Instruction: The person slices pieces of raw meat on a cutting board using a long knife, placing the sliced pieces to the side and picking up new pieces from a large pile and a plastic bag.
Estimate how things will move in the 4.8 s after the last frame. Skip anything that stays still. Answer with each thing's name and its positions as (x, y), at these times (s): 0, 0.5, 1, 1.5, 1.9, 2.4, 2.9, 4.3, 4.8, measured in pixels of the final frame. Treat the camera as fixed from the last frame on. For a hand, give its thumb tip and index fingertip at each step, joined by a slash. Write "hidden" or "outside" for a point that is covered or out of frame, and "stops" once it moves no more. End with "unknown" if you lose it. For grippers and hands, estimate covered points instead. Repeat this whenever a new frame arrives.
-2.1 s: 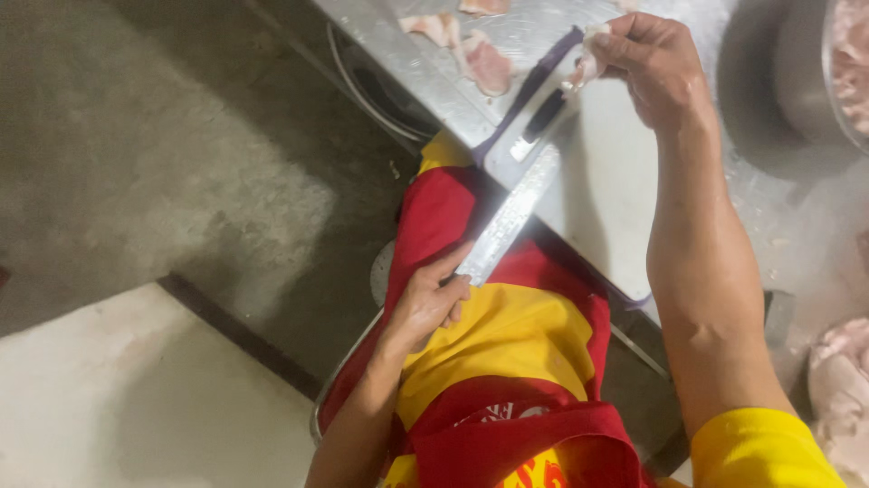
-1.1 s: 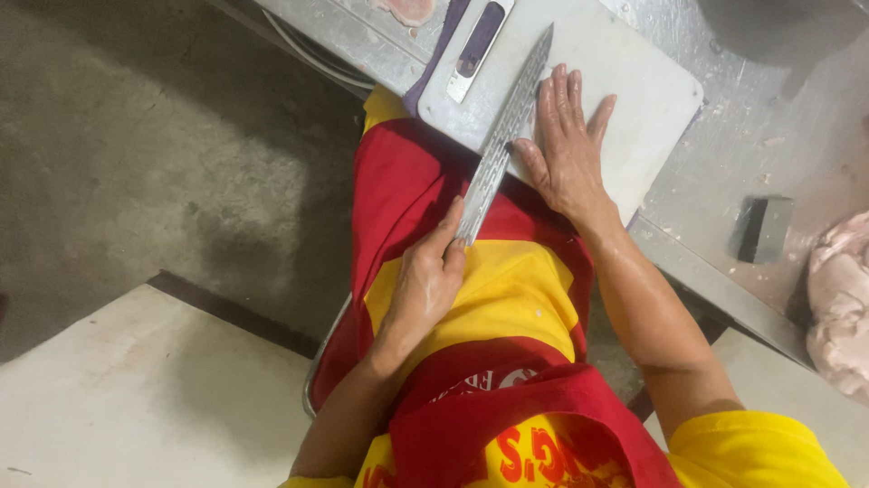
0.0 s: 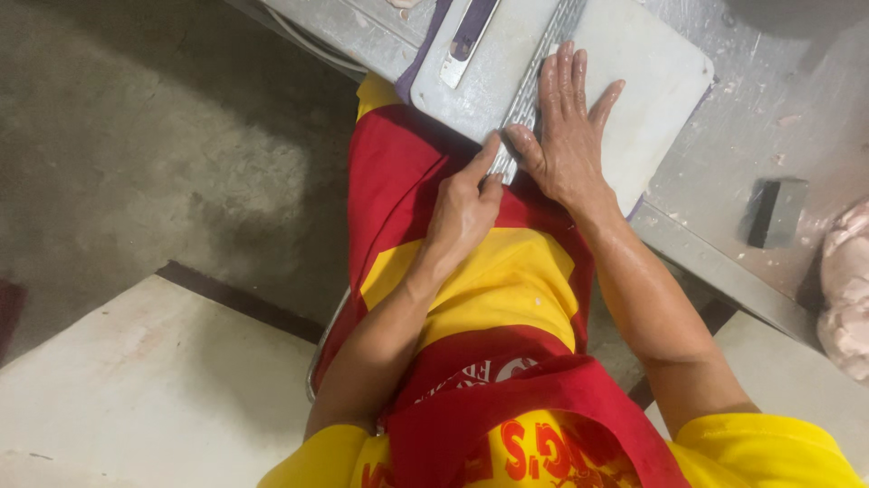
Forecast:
long steel knife: (524, 102) (498, 193) (439, 167) (484, 144) (497, 146) (462, 156) (469, 161) (472, 137) (487, 122)
small raw meat slice: hidden (539, 80) (538, 84) (561, 66) (569, 49) hidden hidden hidden hidden
ragged fatty raw meat slice: outside outside outside outside outside outside outside (537, 58) hidden
left hand: (491, 181)/(491, 138) (448, 270)/(450, 222) (403, 261)/(400, 215) (434, 239)/(432, 190) (440, 237)/(440, 189) (426, 241)/(423, 198) (436, 231)/(431, 192) (442, 229)/(436, 182) (459, 213)/(454, 167)
right hand: (509, 128)/(551, 59) (516, 105)/(574, 50) (568, 102)/(594, 54) (573, 66)/(578, 50) (565, 50)/(580, 23) outside outside (555, 91)/(555, 50) (508, 107)/(542, 30)

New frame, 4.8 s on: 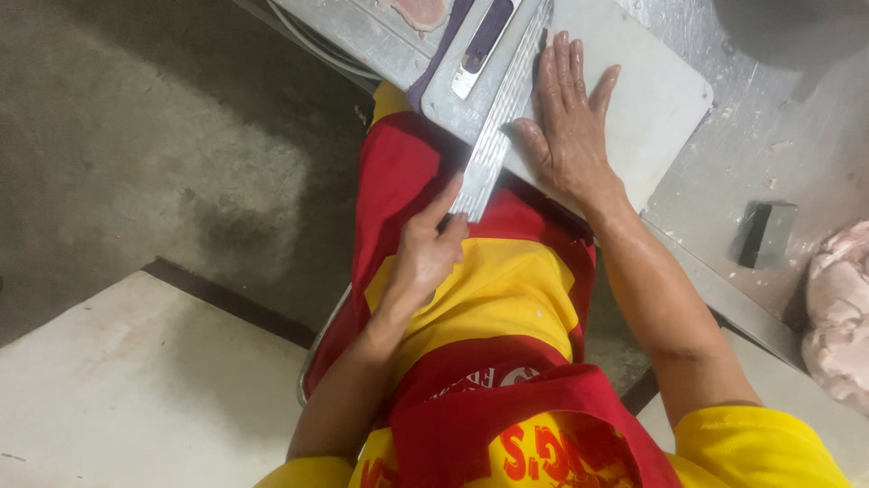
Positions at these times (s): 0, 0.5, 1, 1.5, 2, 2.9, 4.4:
long steel knife: (494, 136) (493, 167) (522, 127) (497, 209) (478, 216) (554, 113) (526, 173)
ragged fatty raw meat slice: hidden hidden hidden (555, 83) (576, 98) (562, 76) (567, 96)
left hand: (465, 223)/(461, 179) (454, 248)/(453, 205) (491, 194)/(493, 151) (442, 287)/(446, 249) (424, 298)/(428, 254) (503, 184)/(508, 143) (471, 242)/(479, 200)
right hand: (515, 122)/(549, 50) (510, 121)/(556, 50) (509, 108)/(563, 44) (541, 86)/(600, 48) (621, 93)/(620, 89) (552, 141)/(589, 88) (540, 148)/(586, 92)

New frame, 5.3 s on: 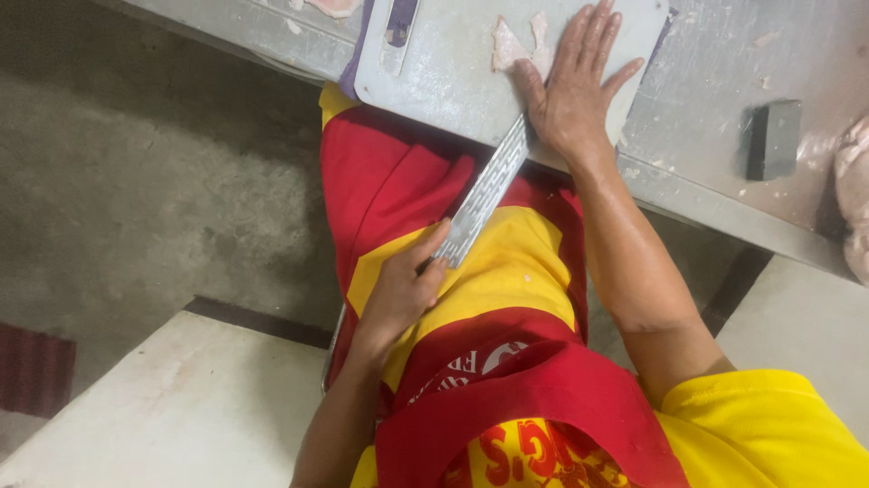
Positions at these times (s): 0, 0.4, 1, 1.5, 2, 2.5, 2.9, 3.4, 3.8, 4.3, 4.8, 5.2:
long steel knife: (492, 187) (478, 207) (435, 153) (433, 158) (425, 147) (421, 128) (440, 112) (444, 159) (469, 104) (465, 193) (463, 214) (440, 221)
ragged fatty raw meat slice: (523, 49) (536, 61) outside hidden hidden hidden hidden hidden hidden hidden hidden hidden
pink raw meat slice with white fat: (334, 5) (334, 5) (334, 5) (334, 5) outside (489, 55) hidden hidden hidden (503, 75) (536, 98) (519, 86)
left hand: (440, 265)/(445, 220) (424, 297)/(426, 250) (410, 244)/(405, 201) (413, 228)/(409, 187) (403, 232)/(399, 188) (403, 228)/(394, 183) (424, 193)/(411, 148) (415, 253)/(407, 208) (445, 187)/(441, 141) (424, 277)/(421, 229) (409, 303)/(412, 260) (389, 320)/(394, 277)
right hand: (520, 67)/(579, 12) (620, 68)/(654, 37) outside outside outside (514, 63)/(513, 42) (476, 111)/(481, 46) (469, 120)/(486, 46) (467, 120)/(489, 42) (503, 70)/(526, 25) (574, 104)/(572, 86) (540, 75)/(541, 71)

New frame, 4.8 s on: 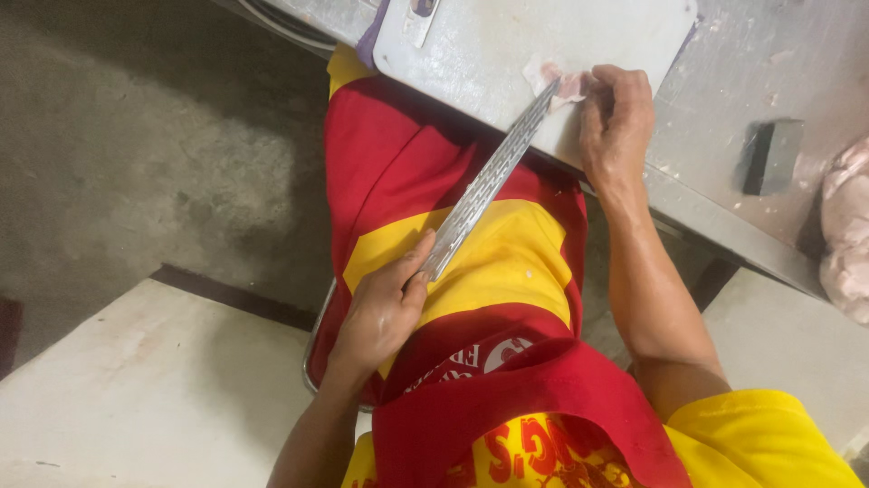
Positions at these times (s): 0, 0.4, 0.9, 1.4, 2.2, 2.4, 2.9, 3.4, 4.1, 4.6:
long steel knife: (482, 192) (456, 198) (452, 119) (503, 101) (519, 91) (497, 154) (436, 150) (447, 123) (458, 136) (457, 142)
pink raw meat slice with white fat: (559, 84) (547, 68) (536, 45) (532, 40) (526, 30) (532, 37) (541, 47) (546, 67) hidden hidden
left hand: (420, 279)/(424, 235) (397, 296)/(403, 252) (411, 226)/(405, 172) (457, 191)/(456, 141) (473, 176)/(476, 129) (447, 231)/(449, 185) (400, 251)/(398, 209) (411, 211)/(410, 168) (425, 207)/(426, 164) (425, 209)/(428, 164)
right hand: (596, 94)/(598, 74) (571, 59)/(572, 54) (565, 38)/(578, 36) (532, 102)/(550, 44) (521, 112)/(555, 41) (525, 107)/(561, 40) (586, 42)/(580, 30) (553, 74)/(560, 72) outside outside

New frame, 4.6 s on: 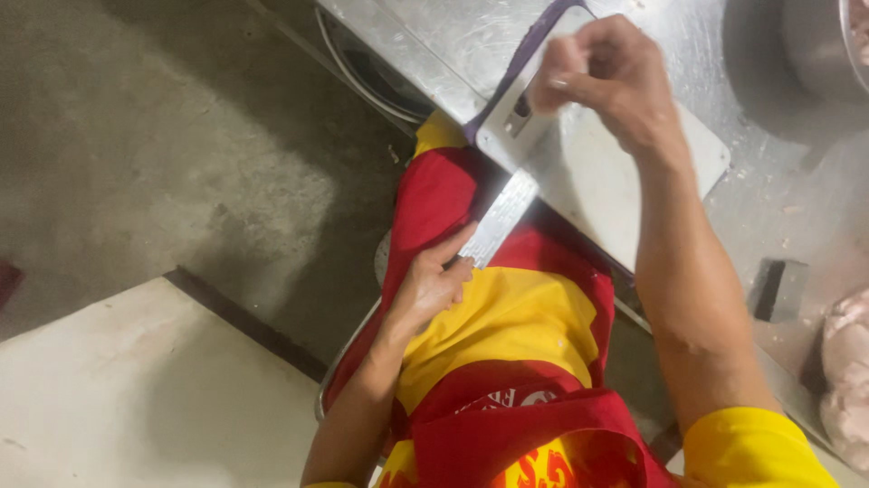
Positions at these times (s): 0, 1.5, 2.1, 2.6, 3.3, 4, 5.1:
long steel knife: (505, 213) (517, 210) (551, 173) (535, 246) (517, 270) (480, 234) (513, 175)
oval pink raw meat slice: (554, 75) (599, 123) (583, 129) (600, 154) (593, 175) (615, 149) (539, 123)
left hand: (470, 265)/(475, 227) (472, 285)/(473, 244) (511, 239)/(512, 200) (487, 303)/(493, 261) (459, 332)/(467, 288) (428, 318)/(432, 274) (479, 250)/(477, 211)
right hand: (556, 76)/(571, 50) (548, 187)/(578, 133) (544, 179)/(581, 126) (581, 152)/(618, 138) (626, 178)/(631, 161) (651, 140)/(641, 131) (530, 195)/(557, 131)

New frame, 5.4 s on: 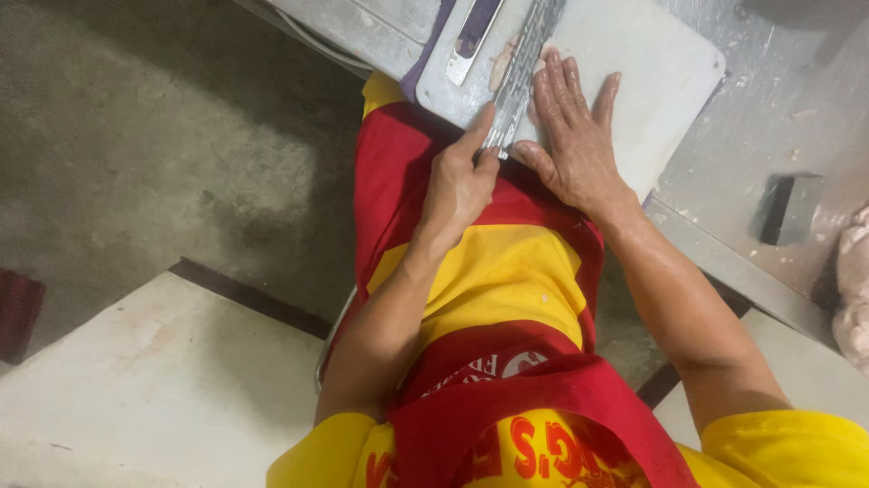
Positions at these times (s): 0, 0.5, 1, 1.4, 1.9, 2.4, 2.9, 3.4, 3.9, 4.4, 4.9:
long steel knife: (520, 75) (478, 173) (527, 106) (499, 193) (496, 223) (473, 115) (482, 123) (489, 120) (470, 128) (473, 129) (479, 125)
oval pink raw meat slice: (516, 64) (517, 68) (520, 63) (523, 74) (557, 73) (539, 78) (615, 100) hidden hidden hidden hidden
reddish raw meat slice: hidden hidden hidden hidden hidden outside outside outside outside outside (584, 75)
left hand: (491, 155)/(488, 107) (430, 252)/(434, 210) (494, 171)/(499, 127) (454, 264)/(459, 221) (440, 308)/(444, 264) (446, 213)/(438, 170) (446, 214)/(446, 172) (452, 211)/(452, 171) (447, 205)/(444, 168) (446, 214)/(445, 174) (448, 215)/(445, 171)
right hand: (513, 147)/(541, 70) (512, 148)/(542, 70) (512, 143)/(555, 65) (515, 135)/(558, 70) (648, 103)/(662, 59) (548, 113)/(553, 93) (648, 79)/(638, 75) outside outside outside (595, 78)/(608, 90)

